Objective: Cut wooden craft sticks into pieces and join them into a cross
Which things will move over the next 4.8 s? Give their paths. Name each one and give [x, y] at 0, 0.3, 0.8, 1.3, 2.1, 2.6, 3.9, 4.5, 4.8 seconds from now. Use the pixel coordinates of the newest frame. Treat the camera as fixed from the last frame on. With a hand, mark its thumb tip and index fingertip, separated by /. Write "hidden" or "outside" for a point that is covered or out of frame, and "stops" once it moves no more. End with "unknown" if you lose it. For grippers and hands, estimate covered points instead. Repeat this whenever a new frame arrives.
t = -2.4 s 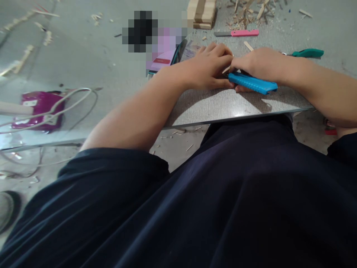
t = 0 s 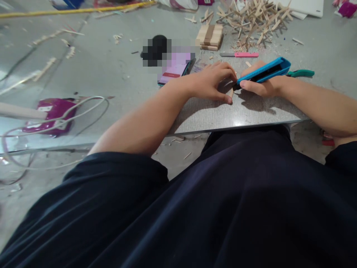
wooden craft stick: [231, 92] [231, 91] [234, 89] [232, 96] [231, 98] [232, 98] hidden [235, 98] [236, 98]
left hand: [231, 101]/[241, 86] [234, 100]/[244, 82] [232, 103]/[242, 83] [230, 109]/[240, 85] stops
right hand: [237, 87]/[244, 94] [239, 76]/[241, 91] [237, 77]/[246, 89] [235, 84]/[238, 86] [231, 82]/[236, 86] [229, 83]/[237, 86] [227, 84]/[239, 85] [235, 76]/[240, 82] [237, 76]/[243, 82]

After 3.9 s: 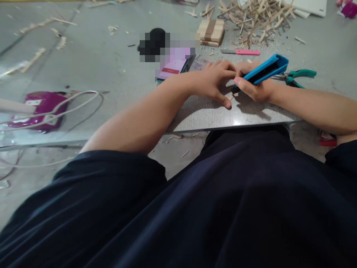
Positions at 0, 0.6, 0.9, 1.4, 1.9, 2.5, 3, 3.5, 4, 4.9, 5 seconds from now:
blue utility knife: [262, 72] [265, 71] [266, 70] [267, 69] [276, 60] [267, 70] [267, 71] [266, 69] [271, 68] [266, 69] [266, 67]
right hand: [229, 81]/[240, 83] [237, 74]/[241, 81] [239, 73]/[244, 81] [241, 72]/[243, 80] [248, 54]/[253, 68] [233, 78]/[245, 81] [230, 81]/[244, 82] [236, 78]/[246, 82] [240, 74]/[248, 83] [235, 78]/[245, 81] [237, 69]/[245, 80]

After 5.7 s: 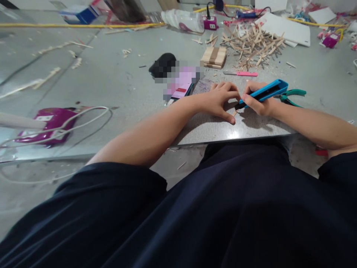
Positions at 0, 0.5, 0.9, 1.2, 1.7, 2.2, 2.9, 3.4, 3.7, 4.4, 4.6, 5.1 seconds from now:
blue utility knife: [263, 94] [262, 93] [263, 97] [263, 90] [268, 87] [265, 89] [265, 93] [267, 94] [265, 94] [265, 95] [264, 93] [259, 91]
left hand: [234, 124]/[239, 104] [234, 123]/[240, 104] [234, 123]/[240, 104] [234, 123]/[240, 103] [235, 124]/[242, 103] [240, 122]/[241, 101] [235, 105]/[237, 103] [235, 105]/[232, 103] stops
right hand: [237, 99]/[247, 101] [234, 106]/[245, 103] [237, 104]/[246, 102] [239, 93]/[245, 99] [243, 89]/[250, 94] [236, 94]/[249, 97] [236, 100]/[249, 100] [237, 99]/[248, 100] [239, 100]/[247, 100] [237, 100]/[247, 100] [239, 100]/[248, 99] [232, 105]/[243, 100]

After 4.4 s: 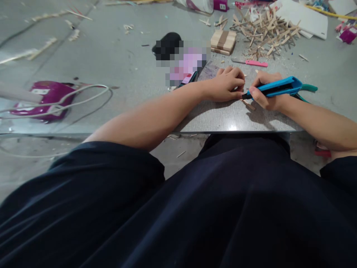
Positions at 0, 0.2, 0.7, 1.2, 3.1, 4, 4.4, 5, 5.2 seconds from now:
blue utility knife: [274, 88] [273, 86] [268, 83] [267, 84] [280, 102] [275, 90] [273, 94] [269, 81] [271, 96]
left hand: [240, 96]/[238, 95] [240, 96]/[238, 95] [240, 96]/[238, 96] [239, 97]/[239, 97] [241, 95]/[247, 91] [241, 94]/[246, 91] stops
right hand: [245, 91]/[254, 92] [246, 91]/[255, 91] [238, 96]/[251, 92] [241, 95]/[248, 94] [258, 104]/[249, 96] [250, 92]/[250, 94] [249, 97]/[251, 96] [239, 96]/[251, 93] [241, 102]/[250, 96]

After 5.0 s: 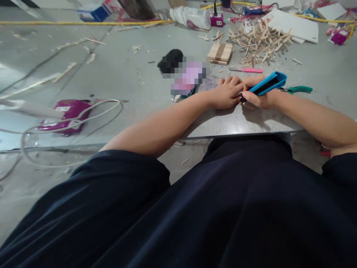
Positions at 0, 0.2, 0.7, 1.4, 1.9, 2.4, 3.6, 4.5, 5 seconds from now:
blue utility knife: [265, 85] [268, 99] [272, 97] [281, 101] [274, 92] [273, 92] [267, 90] [274, 94] [278, 97]
wooden craft stick: [247, 105] [245, 107] [246, 98] [246, 107] [246, 108] [246, 108] [247, 107] [247, 102] [246, 101]
left hand: [240, 99]/[244, 95] [239, 100]/[243, 96] [242, 91]/[235, 99] [242, 99]/[234, 103] [241, 103]/[237, 101] [241, 103]/[237, 101] [241, 102]/[238, 101] [242, 92]/[236, 98] [242, 94]/[235, 100]
right hand: [237, 101]/[249, 97] [240, 107]/[248, 100] [248, 96]/[244, 95] [253, 100]/[248, 96] [247, 98]/[248, 100] [246, 98]/[246, 100] [238, 104]/[248, 103] unknown

